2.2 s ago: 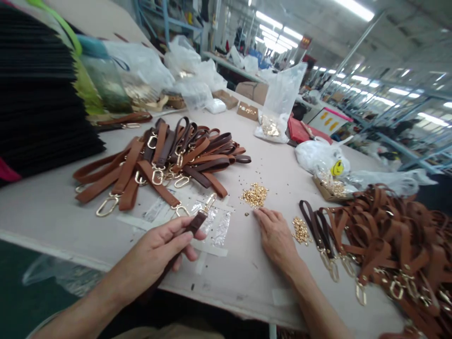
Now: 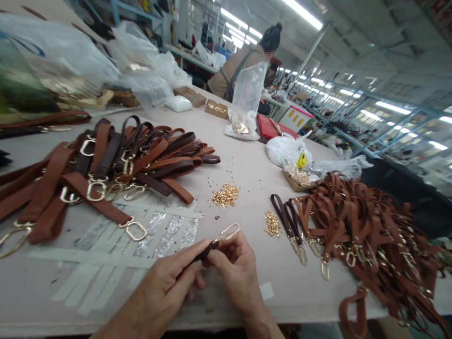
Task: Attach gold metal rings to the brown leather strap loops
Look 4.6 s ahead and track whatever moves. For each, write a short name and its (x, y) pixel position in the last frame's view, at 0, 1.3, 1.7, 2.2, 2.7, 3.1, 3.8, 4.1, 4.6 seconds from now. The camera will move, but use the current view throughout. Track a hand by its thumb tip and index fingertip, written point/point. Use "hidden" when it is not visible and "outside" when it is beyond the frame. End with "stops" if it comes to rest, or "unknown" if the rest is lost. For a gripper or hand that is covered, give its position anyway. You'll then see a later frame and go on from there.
dark brown leather strap loop with gold clasp: (203, 254) (194, 254) (196, 257) (272, 250) (313, 251) stops
dark brown leather strap loop with gold clasp: (111, 153) (111, 153) (111, 153) (111, 153) (90, 143) (93, 152) (47, 160) (49, 115) (192, 212)
left hand: (203, 263)/(211, 241) (200, 255)/(207, 255) (196, 259)/(209, 254) (192, 247)/(200, 237) (108, 173)/(104, 171) (78, 165)/(83, 160) (61, 184)/(58, 168) (35, 164)/(35, 147) (173, 246)/(183, 225)
right hand: (212, 253)/(222, 248) (212, 259)/(207, 258) (215, 256)/(214, 256) (269, 240)/(274, 227) (256, 230)/(253, 224) (223, 223)/(215, 219) (221, 221)/(220, 217) (215, 227)/(215, 222) (179, 245)/(180, 246)

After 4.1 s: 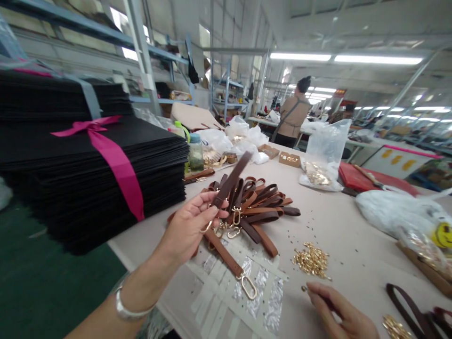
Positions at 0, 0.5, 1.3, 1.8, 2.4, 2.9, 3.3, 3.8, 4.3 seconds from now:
dark brown leather strap loop with gold clasp: (230, 184) (298, 273) (317, 292) (307, 288) (328, 316) (319, 306) (327, 310) (331, 312) outside
left hand: (223, 211)/(221, 200) (283, 304)/(287, 283) (292, 331)/(295, 313) (299, 333)/(284, 308) outside/(304, 333) (299, 333)/(300, 334) (288, 329)/(299, 335) outside/(311, 337) (250, 232)/(241, 223)
right hand: (310, 298)/(308, 290) (291, 308)/(288, 308) (304, 328)/(317, 328) outside outside outside outside outside outside

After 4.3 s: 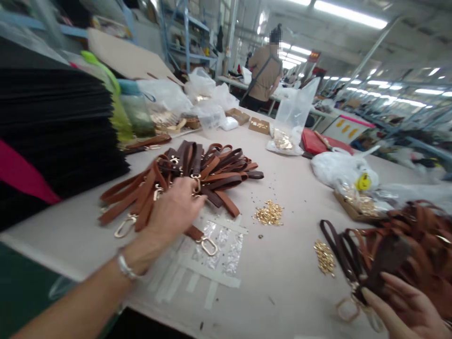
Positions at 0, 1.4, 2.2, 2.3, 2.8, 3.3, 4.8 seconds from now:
dark brown leather strap loop with gold clasp: (381, 268) (372, 271) stops
dark brown leather strap loop with gold clasp: hidden (234, 221) (253, 231) (258, 233) (268, 239) (272, 238) (284, 251)
left hand: (205, 199)/(197, 192) (229, 247)/(236, 240) (239, 267)/(246, 252) (239, 272)/(246, 254) (260, 271)/(252, 253) (262, 267)/(259, 253) (260, 274)/(270, 268)
right hand: (372, 287)/(385, 277) (273, 239)/(271, 241) (245, 268)/(244, 265) (247, 270)/(248, 265) (300, 268)/(301, 265) (337, 276)/(334, 273) (274, 275)/(272, 274)

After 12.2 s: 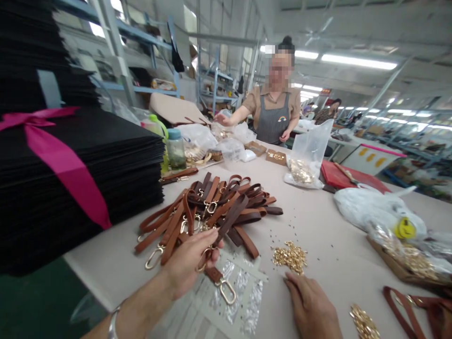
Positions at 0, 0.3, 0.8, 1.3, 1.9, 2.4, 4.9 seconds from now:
dark brown leather strap loop with gold clasp: (230, 219) (251, 245) (272, 271) (271, 282) (286, 286) (283, 282) hidden
left hand: (221, 233)/(223, 241) (244, 279)/(249, 260) (262, 315)/(273, 298) (260, 327)/(277, 311) (277, 324)/(278, 306) (270, 303)/(270, 299) (219, 235)/(223, 234)
right hand: (290, 284)/(286, 275) (285, 291)/(281, 285) (263, 312)/(261, 311) (263, 327)/(261, 324) (294, 324)/(299, 319) (361, 314)/(346, 301) unknown

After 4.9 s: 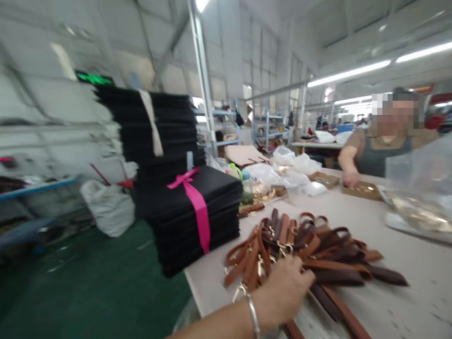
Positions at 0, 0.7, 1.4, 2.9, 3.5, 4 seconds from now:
dark brown leather strap loop with gold clasp: hidden (303, 247) (343, 331) outside outside outside
left hand: (300, 280)/(304, 280) (319, 257)/(313, 251) outside outside outside outside

